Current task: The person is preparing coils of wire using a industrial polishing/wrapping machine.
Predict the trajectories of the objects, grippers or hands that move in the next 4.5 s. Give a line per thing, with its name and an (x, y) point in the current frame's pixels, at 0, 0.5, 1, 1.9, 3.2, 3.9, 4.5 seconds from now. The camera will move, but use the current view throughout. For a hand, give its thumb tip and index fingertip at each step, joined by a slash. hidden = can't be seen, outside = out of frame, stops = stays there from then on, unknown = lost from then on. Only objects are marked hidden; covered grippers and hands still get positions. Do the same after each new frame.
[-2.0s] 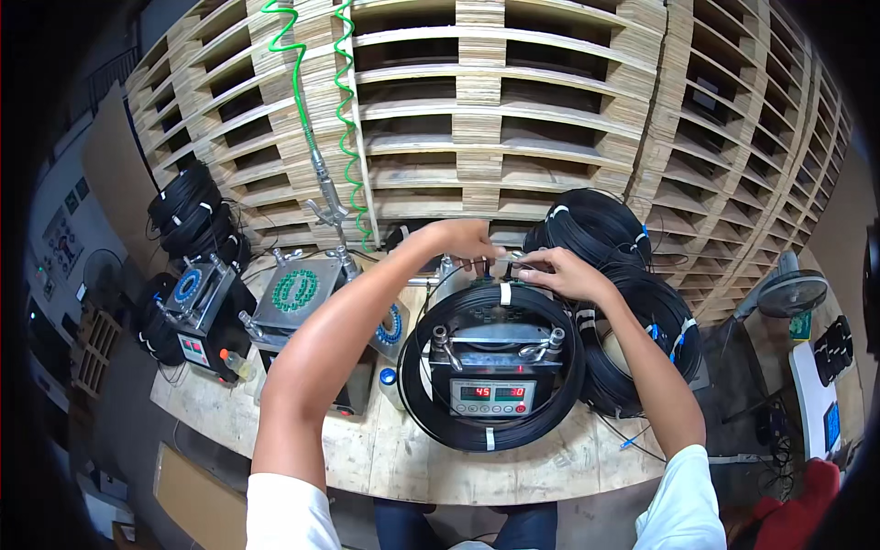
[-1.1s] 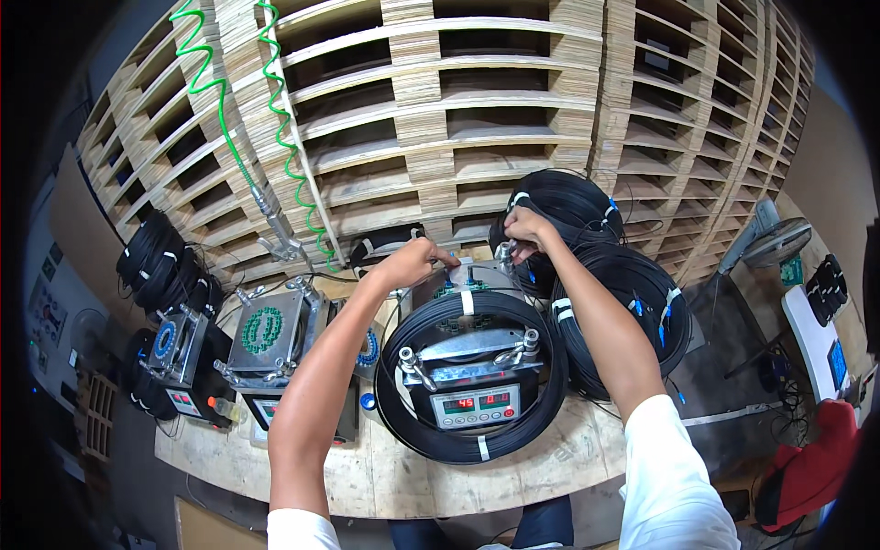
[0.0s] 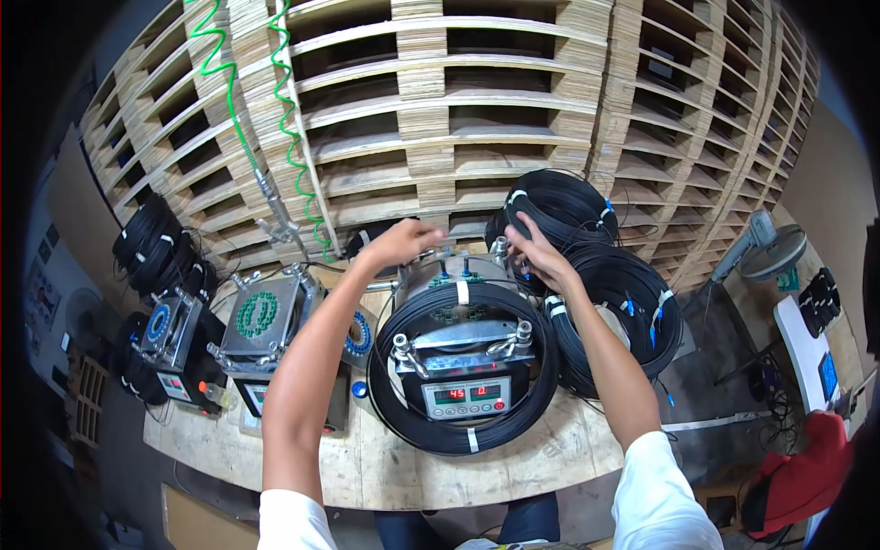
left hand: (441, 237)/(446, 239) (383, 221)/(398, 226) (401, 236)/(408, 241) (385, 254)/(385, 250) (397, 362)/(386, 363) (393, 357)/(387, 357) (389, 359)/(385, 358)
right hand: (504, 236)/(522, 219) (497, 261)/(524, 224) (506, 257)/(532, 225) (490, 251)/(517, 219) (535, 353)/(534, 332) (515, 357)/(522, 340) (554, 340)/(560, 330)

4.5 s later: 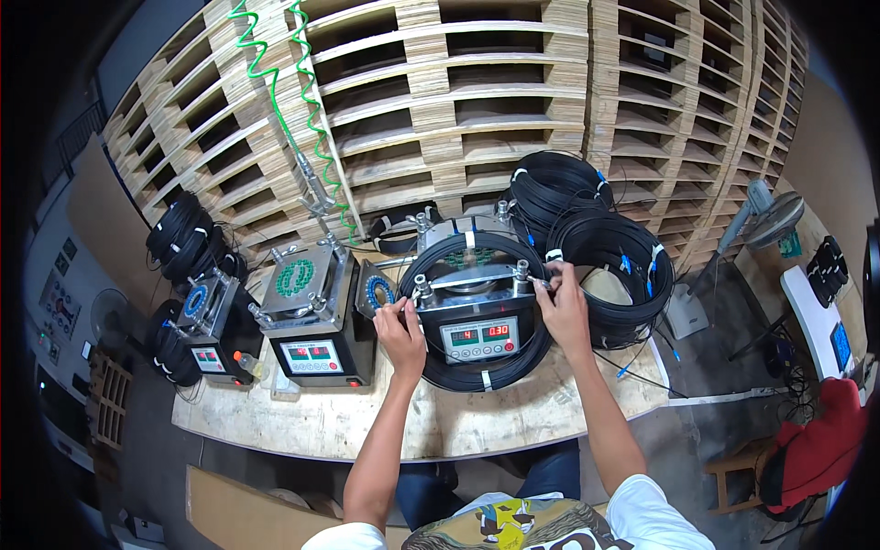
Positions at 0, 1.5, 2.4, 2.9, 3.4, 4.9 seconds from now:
left hand: (409, 305)/(405, 306) (433, 331)/(389, 305) (400, 319)/(400, 309) (397, 306)/(417, 317) (400, 307)/(389, 296) (408, 211)/(410, 225)
right hand: (549, 280)/(554, 273) (508, 338)/(506, 327) (547, 310)/(561, 288) (545, 299)/(558, 278) (538, 306)/(560, 277) (509, 199)/(513, 212)

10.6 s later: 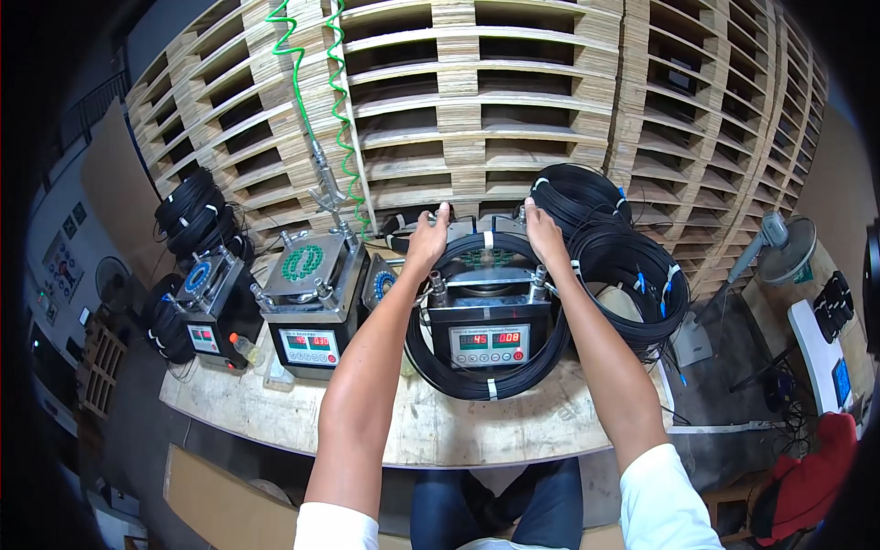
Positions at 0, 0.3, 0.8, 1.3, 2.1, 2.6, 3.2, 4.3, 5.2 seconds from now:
left hand: (445, 203)/(423, 213) (432, 199)/(413, 207) (435, 196)/(409, 193) (422, 196)/(423, 205) (422, 203)/(418, 203) (419, 203)/(417, 211) (423, 202)/(412, 209) (427, 204)/(421, 226) (432, 207)/(427, 230)

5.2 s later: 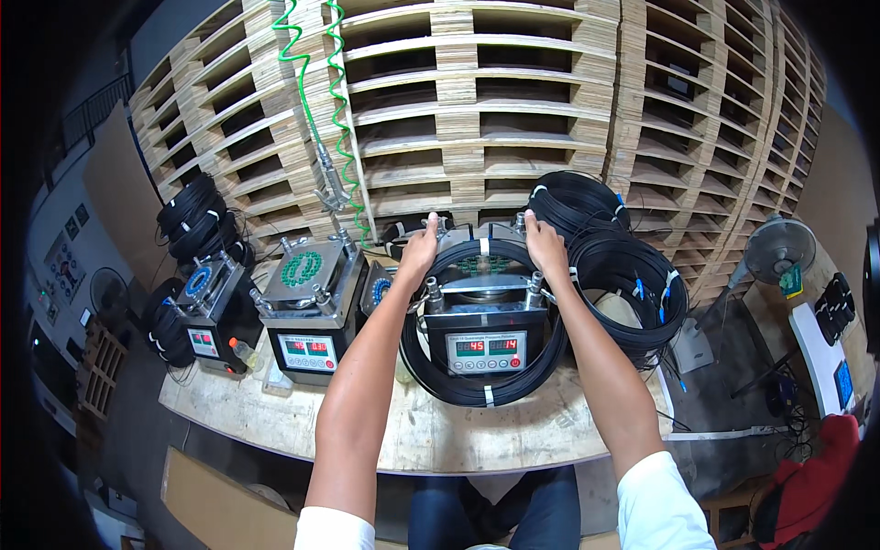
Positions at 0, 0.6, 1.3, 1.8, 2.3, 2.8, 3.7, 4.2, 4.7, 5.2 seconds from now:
left hand: (431, 213)/(427, 237) (435, 214)/(426, 236) (430, 211)/(423, 232) (436, 209)/(428, 229) (433, 207)/(417, 220) (440, 226)/(420, 218) (441, 219)/(423, 227) (431, 227)/(422, 224) (441, 227)/(424, 232) (438, 227)/(425, 232)

